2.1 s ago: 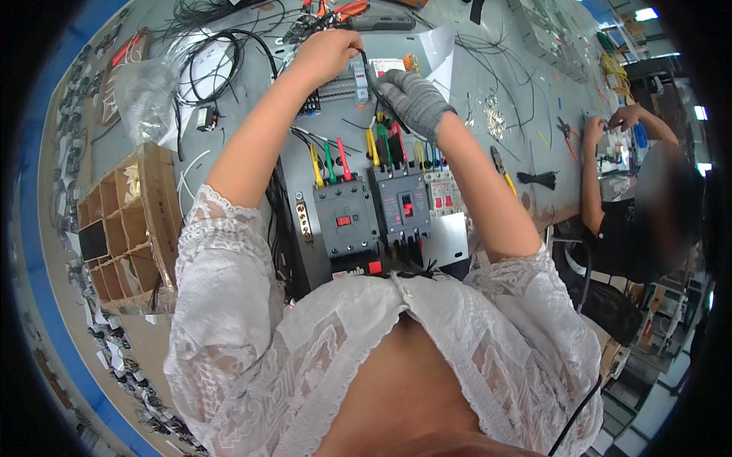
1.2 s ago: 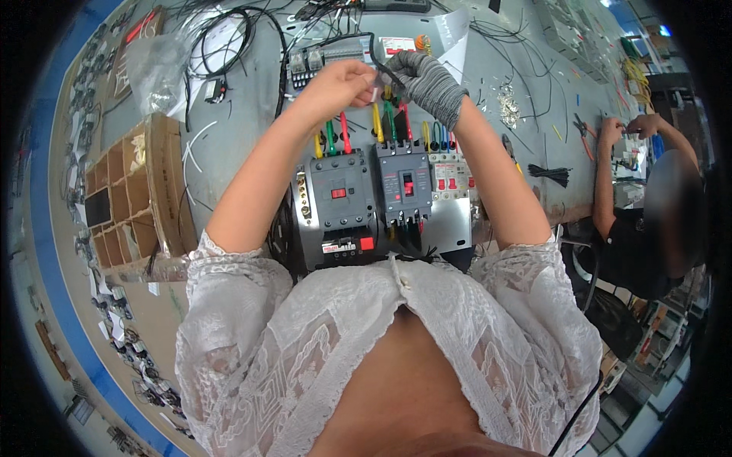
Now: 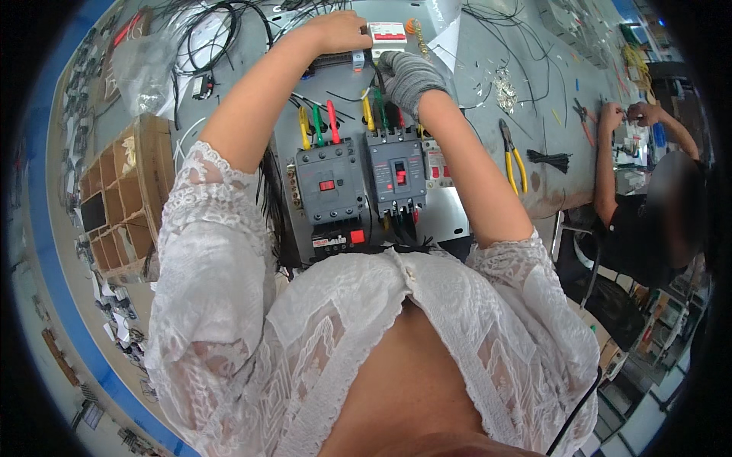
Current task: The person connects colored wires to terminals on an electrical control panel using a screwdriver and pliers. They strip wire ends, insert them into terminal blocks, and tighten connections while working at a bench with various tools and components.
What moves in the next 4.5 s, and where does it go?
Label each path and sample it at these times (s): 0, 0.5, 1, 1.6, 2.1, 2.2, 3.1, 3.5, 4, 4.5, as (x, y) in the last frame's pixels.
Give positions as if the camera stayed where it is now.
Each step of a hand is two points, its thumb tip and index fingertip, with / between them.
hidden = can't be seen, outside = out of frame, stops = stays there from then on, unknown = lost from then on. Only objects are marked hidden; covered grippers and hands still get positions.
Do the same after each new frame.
bundle of black wires: (377, 69) (376, 73) (373, 71) (372, 64) (367, 61) (369, 63) (372, 57) (372, 57) (374, 57) (375, 52)
left hand: (368, 40)/(362, 25) (372, 94)/(366, 79) (367, 80)/(366, 75) (356, 73)/(356, 63) (353, 64)/(365, 50) (355, 62)/(365, 50) (358, 65)/(362, 53) (355, 67)/(361, 53) (358, 61)/(364, 51) (364, 54)/(367, 44)
right hand: (382, 70)/(387, 69) (381, 73)/(385, 70) (381, 71)/(381, 63) (393, 70)/(386, 60) (394, 78)/(384, 77) (376, 68)/(366, 73) (374, 66)/(372, 71) (383, 67)/(386, 63) (392, 55)/(386, 48) (386, 63)/(376, 62)

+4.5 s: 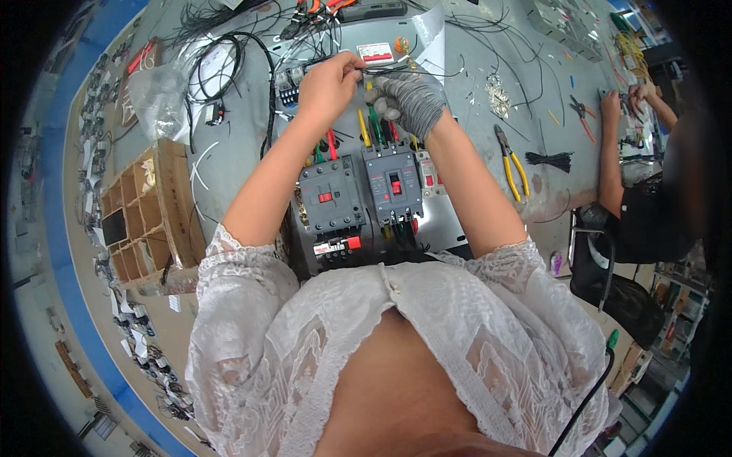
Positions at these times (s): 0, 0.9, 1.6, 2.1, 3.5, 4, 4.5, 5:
bundle of black wires: (366, 72) (371, 75) (378, 76) (373, 81) (375, 86) (383, 82) (370, 88) (375, 87)
left hand: (356, 75)/(358, 65) (363, 77)/(364, 69) (367, 81)/(367, 76) (369, 86)/(366, 77) (368, 91)/(369, 81) (387, 77)/(388, 66) (359, 62)/(360, 69) (370, 91)/(368, 85)
right hand: (377, 81)/(368, 82) (382, 82)/(381, 72) (380, 78)/(378, 73) (376, 84)/(379, 86) (380, 89)/(381, 84) (375, 86)/(374, 87) (375, 84)/(376, 88) (385, 92)/(388, 89)

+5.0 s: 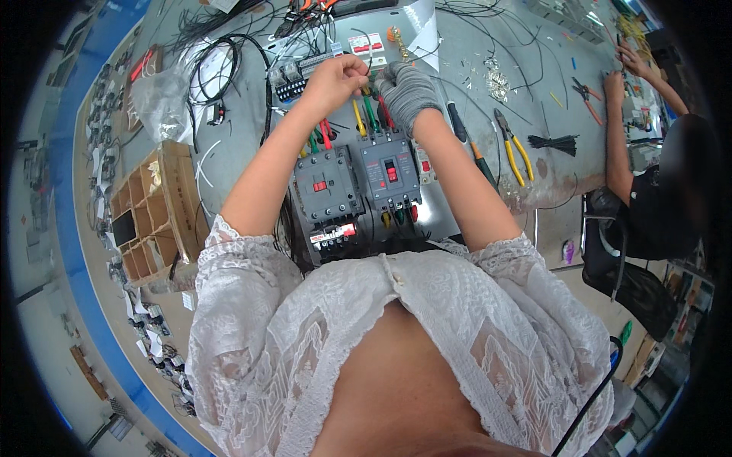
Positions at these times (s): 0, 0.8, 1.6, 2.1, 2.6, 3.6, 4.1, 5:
right hand: (380, 81)/(384, 78) (390, 76)/(391, 71) (375, 70)/(382, 62) (374, 82)/(381, 75) (387, 82)/(391, 74) (386, 63)/(391, 65) (376, 73)/(378, 70) (385, 70)/(386, 68)

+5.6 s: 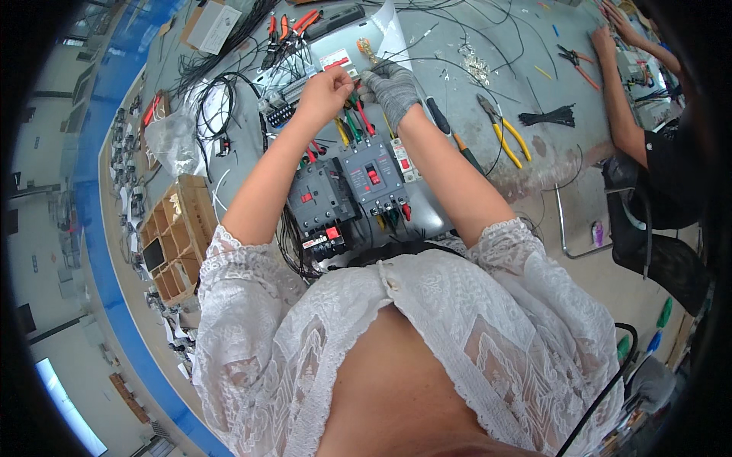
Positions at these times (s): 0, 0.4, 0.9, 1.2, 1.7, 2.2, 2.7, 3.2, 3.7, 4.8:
bundle of black wires: (357, 79) (351, 78) (356, 79) (358, 79) (357, 79) (361, 79) (365, 81) (366, 79) (366, 81) (376, 81)
left hand: (348, 89)/(346, 90) (346, 89)/(344, 87) (356, 89)/(349, 86) (355, 88)/(348, 92) (353, 89)/(351, 86) (353, 88)/(352, 85) (361, 87)/(357, 82) (363, 85)/(357, 87) (364, 85)/(362, 98) (370, 87)/(366, 89)
right hand: (363, 72)/(363, 72) (353, 86)/(356, 86) (363, 73)/(363, 74) (362, 74)/(362, 77) (362, 77)/(360, 86) (361, 79)/(357, 87) (370, 74)/(368, 74) (371, 73)/(372, 72) (367, 73)/(369, 91) (378, 73)/(378, 75)

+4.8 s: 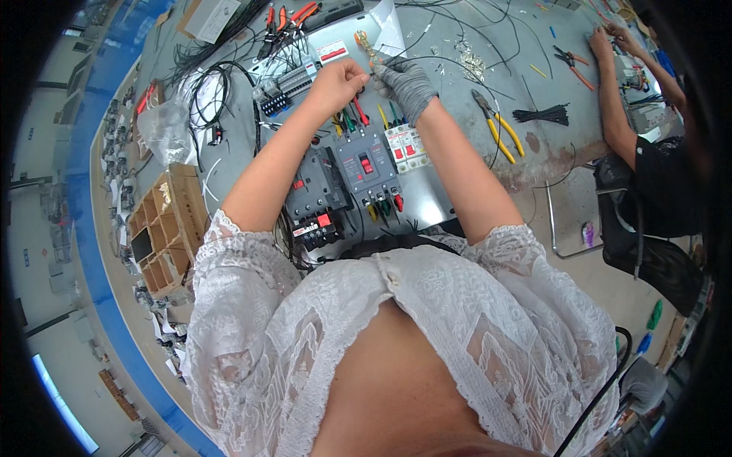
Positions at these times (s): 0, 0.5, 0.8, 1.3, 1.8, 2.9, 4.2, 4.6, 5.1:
bundle of black wires: (372, 73) (368, 74) (346, 91) (374, 66) (349, 38) (312, 79) (301, 78) (321, 64) (326, 74)
left hand: (366, 79)/(362, 80) (360, 74)/(359, 74) (312, 87)/(316, 84) (356, 75)/(356, 69) (318, 59)/(319, 60) (302, 82)/(296, 78) (280, 89)/(279, 96) (317, 67)/(313, 62) (316, 81)/(318, 76)
right hand: (374, 65)/(374, 67) (369, 74)/(371, 80) (390, 70)/(386, 58) (387, 62)/(382, 54) (400, 55)/(403, 65) (316, 83)/(321, 79) (325, 65)/(331, 62) (322, 65)/(330, 61) (345, 61)/(347, 52)

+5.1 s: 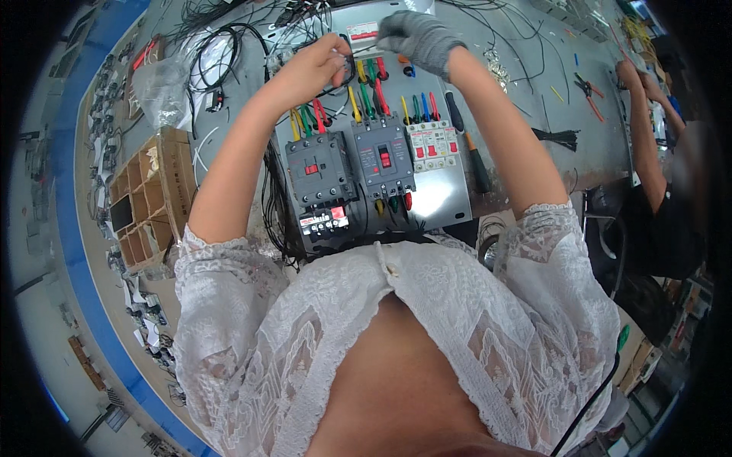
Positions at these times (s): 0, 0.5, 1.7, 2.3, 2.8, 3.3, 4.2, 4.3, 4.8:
bundle of black wires: (355, 54) (353, 54) (349, 77) (350, 66) (354, 67) (353, 69) (347, 64) (343, 57) (344, 68)
left hand: (344, 59)/(346, 54) (352, 50)/(349, 50) (332, 70)/(328, 70) (345, 80)/(351, 70) (345, 64)/(348, 51) (348, 71)/(350, 54) (341, 72)/(340, 69) (345, 71)/(343, 67) (331, 74)/(330, 71)
right hand: (377, 44)/(380, 35) (356, 50)/(359, 46) (392, 60)/(394, 54) (394, 62)/(390, 53) (395, 63)/(388, 57) (392, 60)/(386, 54) (391, 58)/(385, 51) (393, 60)/(386, 52) (381, 57)/(385, 45)

